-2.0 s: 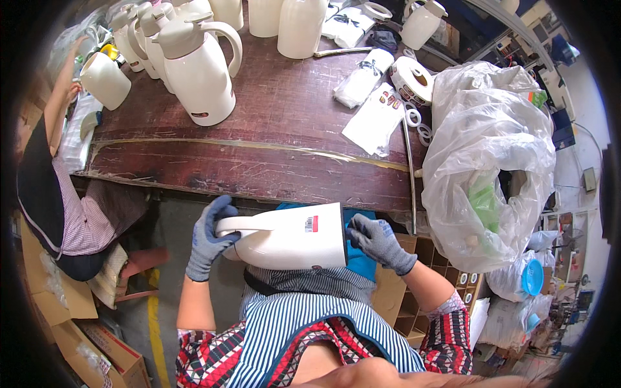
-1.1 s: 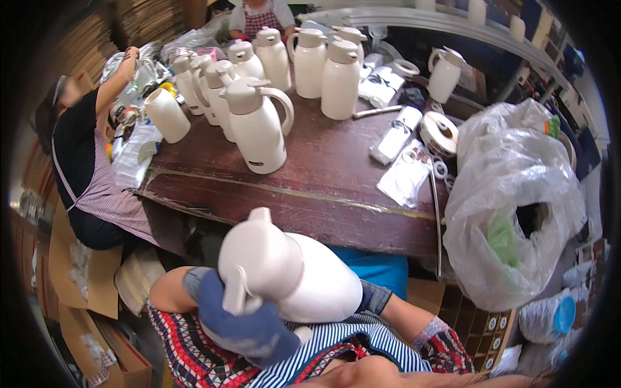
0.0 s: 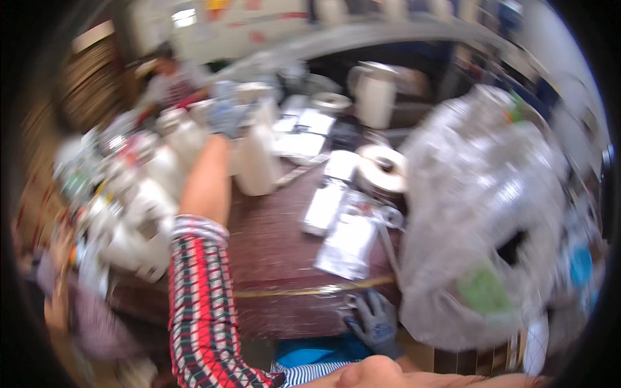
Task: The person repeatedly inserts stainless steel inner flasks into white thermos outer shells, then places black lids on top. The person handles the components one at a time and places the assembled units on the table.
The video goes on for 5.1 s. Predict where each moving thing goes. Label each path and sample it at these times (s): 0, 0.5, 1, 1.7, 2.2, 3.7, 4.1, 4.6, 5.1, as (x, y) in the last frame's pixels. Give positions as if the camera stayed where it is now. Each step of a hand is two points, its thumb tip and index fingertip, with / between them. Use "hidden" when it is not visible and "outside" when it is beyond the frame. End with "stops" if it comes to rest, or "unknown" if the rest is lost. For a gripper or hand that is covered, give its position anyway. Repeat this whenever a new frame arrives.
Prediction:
white thermos jug: (255, 147) (280, 246) (260, 331) (342, 359) (342, 359) (366, 382) (366, 383) (365, 387) outside
shiny silver inner flask: (501, 330) (501, 330) (491, 327) (517, 369) (431, 368) hidden hidden hidden hidden
left hand: (245, 111)/(230, 97) (244, 247)/(240, 217) (213, 285)/(209, 266) outside/(519, 334) (383, 386)/(395, 339) (347, 360)/(345, 340) (345, 361)/(345, 341) (347, 370)/(350, 349) (332, 373)/(337, 352)
right hand: (347, 322)/(354, 299) (463, 360)/(475, 353) (484, 329)/(495, 319) (517, 383)/(552, 343) outside/(434, 380) (394, 382)/(397, 361) outside/(392, 368) outside/(386, 376) outside/(388, 373)

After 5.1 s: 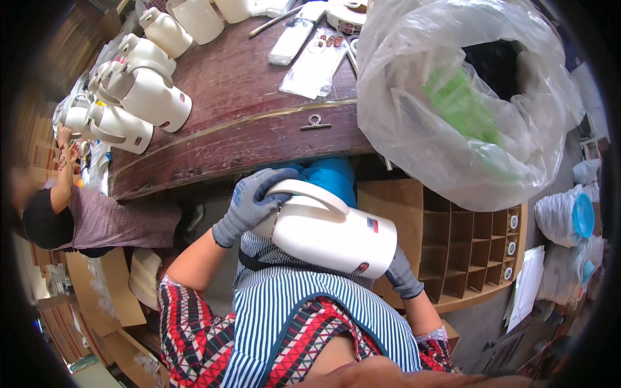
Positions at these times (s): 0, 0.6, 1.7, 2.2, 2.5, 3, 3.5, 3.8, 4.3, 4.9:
white thermos jug: (326, 236) (323, 239) (273, 249) (271, 231) (249, 188) (242, 209) (272, 238) (290, 234) (295, 232) (287, 232)
shiny silver inner flask: hidden hidden (267, 255) (245, 244) (255, 189) (242, 209) (271, 239) (308, 239) (315, 239) (320, 239)
round black base lid: hidden hidden hidden hidden hidden hidden (288, 157) (251, 166) (267, 163) (266, 156)
left hand: (289, 200)/(295, 173) (282, 204)/(284, 181) (256, 187)/(272, 187) (264, 191)/(276, 193) (262, 178)/(273, 179) (268, 185)/(278, 187) (275, 179)/(286, 178) (264, 177)/(272, 173) (273, 186)/(277, 174) (264, 183)/(272, 171)
right hand: (362, 256)/(366, 228) (365, 263)/(368, 239) (293, 273)/(249, 266) (256, 257)/(227, 227) (299, 178)/(286, 136) (481, 111)/(485, 112) (310, 185)/(300, 170) (274, 186)/(252, 172) (271, 179)/(262, 156) (281, 179)/(257, 152)

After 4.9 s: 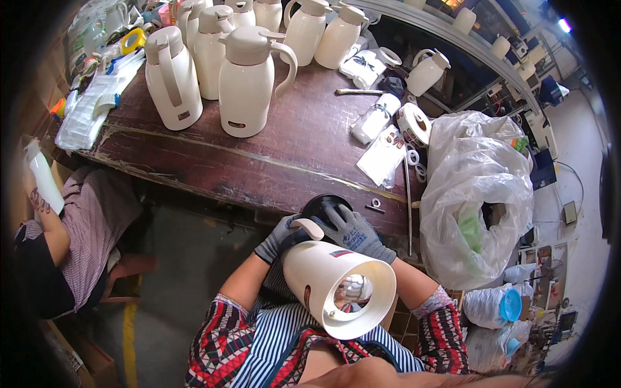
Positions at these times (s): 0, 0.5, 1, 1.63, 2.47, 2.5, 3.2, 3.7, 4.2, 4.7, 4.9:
white thermos jug: (330, 283) (331, 283) (327, 277) (326, 275) (314, 281) (314, 279) (318, 253) (327, 233) (340, 249) (365, 244) (365, 250)
shiny silver inner flask: (351, 293) (348, 293) (339, 281) (333, 275) (315, 281) (314, 280) hidden hidden hidden hidden hidden
round black base lid: (325, 213) (327, 217) (314, 212) (310, 212) (328, 199) (326, 199) (372, 257) (397, 237) (403, 261) hidden hidden
left hand: (311, 234)/(314, 225) (308, 235)/(314, 225) (303, 231)/(308, 223) (298, 230)/(307, 226) (277, 238)/(280, 240) (277, 239)/(279, 240) (277, 218)/(277, 213) (256, 214)/(251, 211) (280, 216)/(272, 209) (328, 238)/(325, 235) (344, 255)/(346, 258)
right hand: (327, 236)/(322, 207) (330, 232)/(323, 211) (318, 232)/(319, 205) (309, 227)/(318, 204) (323, 227)/(324, 195) (319, 224)/(322, 191) (364, 313)/(358, 257) (422, 243)/(405, 207) (399, 245)/(405, 215) (397, 255)/(396, 230) (408, 252)/(386, 229)

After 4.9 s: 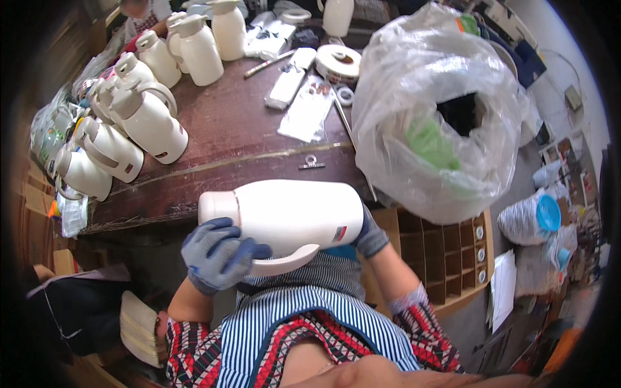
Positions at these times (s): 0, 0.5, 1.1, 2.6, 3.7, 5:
white thermos jug: (283, 217) (289, 237) (285, 232) (277, 224) (244, 231) (204, 156)
small metal T-shaped key: (311, 163) (311, 163) (311, 163) (309, 196) hidden hidden
left hand: (239, 231)/(237, 233) (222, 219)/(215, 221) (229, 228)/(223, 226) (223, 219)/(224, 218) (214, 260)/(203, 253) (225, 175)/(206, 146)
right hand: (351, 203)/(333, 184) (360, 218)/(342, 191) (348, 228)/(335, 207) (318, 200)/(324, 188) (303, 233)/(290, 231) (230, 139)/(188, 122)

